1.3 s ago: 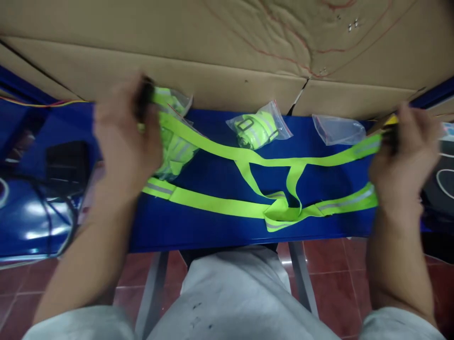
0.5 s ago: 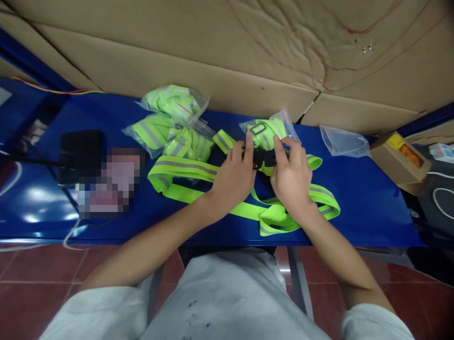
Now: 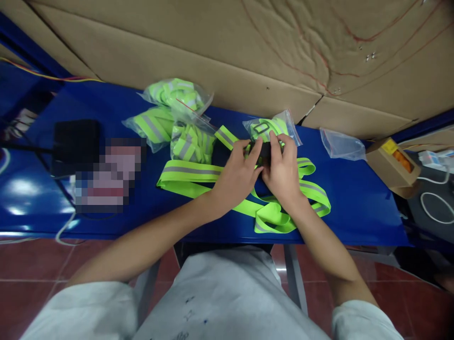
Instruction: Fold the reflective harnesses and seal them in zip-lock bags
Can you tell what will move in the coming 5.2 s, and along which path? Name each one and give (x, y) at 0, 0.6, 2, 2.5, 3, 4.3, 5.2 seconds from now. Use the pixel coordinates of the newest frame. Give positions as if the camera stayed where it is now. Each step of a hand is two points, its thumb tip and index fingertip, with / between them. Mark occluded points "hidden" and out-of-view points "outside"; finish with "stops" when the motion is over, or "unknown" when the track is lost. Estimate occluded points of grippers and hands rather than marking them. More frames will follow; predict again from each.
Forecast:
neon green reflective harness: (261, 189) (265, 183) (281, 190) (273, 188) (266, 194) (310, 151) (268, 167)
left hand: (262, 167)/(262, 140) (273, 177)/(259, 115) (290, 209)/(292, 160) (274, 166)/(272, 163) (274, 177)/(270, 166) (282, 138)/(286, 87) (280, 171)/(286, 173)
right hand: (270, 161)/(269, 130) (270, 173)/(265, 151) (305, 163)/(289, 175) (283, 152)/(272, 152) (289, 172)/(264, 166) (340, 114)/(332, 114) (281, 138)/(275, 120)

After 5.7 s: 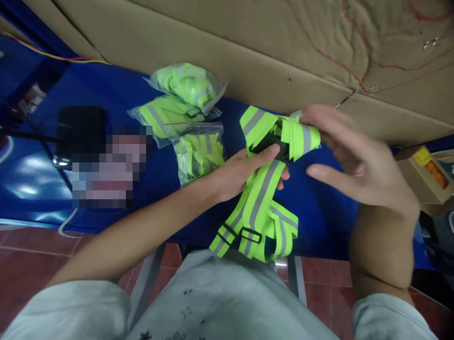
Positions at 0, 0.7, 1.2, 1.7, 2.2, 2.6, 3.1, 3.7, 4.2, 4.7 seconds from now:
neon green reflective harness: (266, 179) (273, 192) (273, 188) (275, 183) (274, 185) (273, 177) (245, 143) (268, 196) (282, 195) (297, 181)
left hand: (286, 144)/(286, 173) (274, 138)/(298, 162) (285, 164)/(297, 154) (290, 158)/(301, 167) (275, 147)/(290, 152) (272, 135)/(289, 146) (243, 90)/(262, 110) (292, 198)/(288, 169) (296, 199)/(298, 193) (300, 207)/(299, 190)
right hand: (309, 167)/(305, 113) (291, 163)/(274, 140) (284, 157)/(286, 134) (293, 141)/(305, 129) (290, 159)/(273, 155) (291, 169)/(279, 139) (274, 161)/(240, 162) (298, 175)/(284, 149) (298, 179)/(295, 161) (312, 158)/(308, 148)

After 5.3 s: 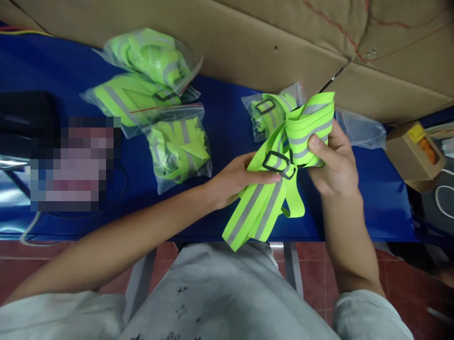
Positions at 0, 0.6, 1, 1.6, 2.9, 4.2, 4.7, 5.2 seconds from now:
neon green reflective harness: (291, 156) (293, 160) (297, 155) (319, 160) (277, 120) (288, 121) (312, 119) (267, 133)
left hand: (288, 180)/(283, 164) (287, 186)/(290, 186) (290, 200)/(290, 184) (282, 234)/(293, 155) (220, 178)/(299, 172) (279, 196)/(301, 174) (277, 199)/(285, 170) (288, 192)/(298, 148)
right hand: (305, 137)/(308, 116) (301, 150)/(319, 119) (312, 139)/(321, 118) (355, 147)/(334, 136) (284, 109)/(287, 72) (291, 122)/(306, 50) unknown

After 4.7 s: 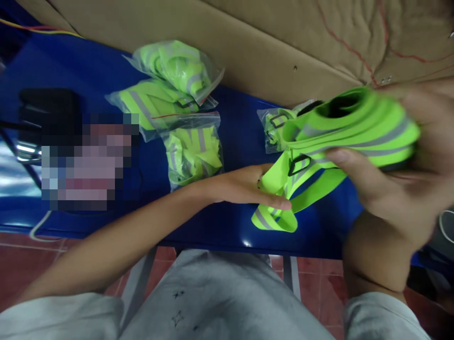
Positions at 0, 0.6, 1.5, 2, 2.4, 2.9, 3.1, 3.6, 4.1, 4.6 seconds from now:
neon green reflective harness: (330, 142) (294, 158) (265, 183) (265, 167) (276, 177) (279, 166) (274, 165) (258, 153) (272, 158) (281, 178)
left hand: (291, 217)/(297, 186) (309, 216)/(319, 171) (302, 200)/(289, 194) unknown

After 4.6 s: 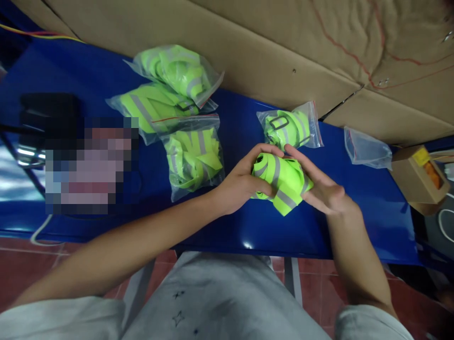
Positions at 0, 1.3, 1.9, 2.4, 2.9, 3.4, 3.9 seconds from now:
neon green reflective harness: (282, 179) (278, 174) (278, 194) (277, 209) (279, 209) (274, 209) (280, 215)
empty clear zip-lock bag: (367, 149) (367, 149) (363, 142) (288, 141) (300, 143) (311, 149) (332, 143)
left hand: (279, 192)/(280, 156) (291, 190)/(281, 160) (291, 211)/(279, 178) (290, 226)/(291, 197) (287, 228)/(291, 174) (284, 227)/(284, 193) (288, 237)/(288, 195)
right hand: (327, 191)/(285, 146) (326, 175)/(304, 151) (353, 147)/(356, 148) (294, 181)/(293, 182) (295, 178)/(294, 175) (295, 185)/(294, 181) (298, 199)/(304, 188)

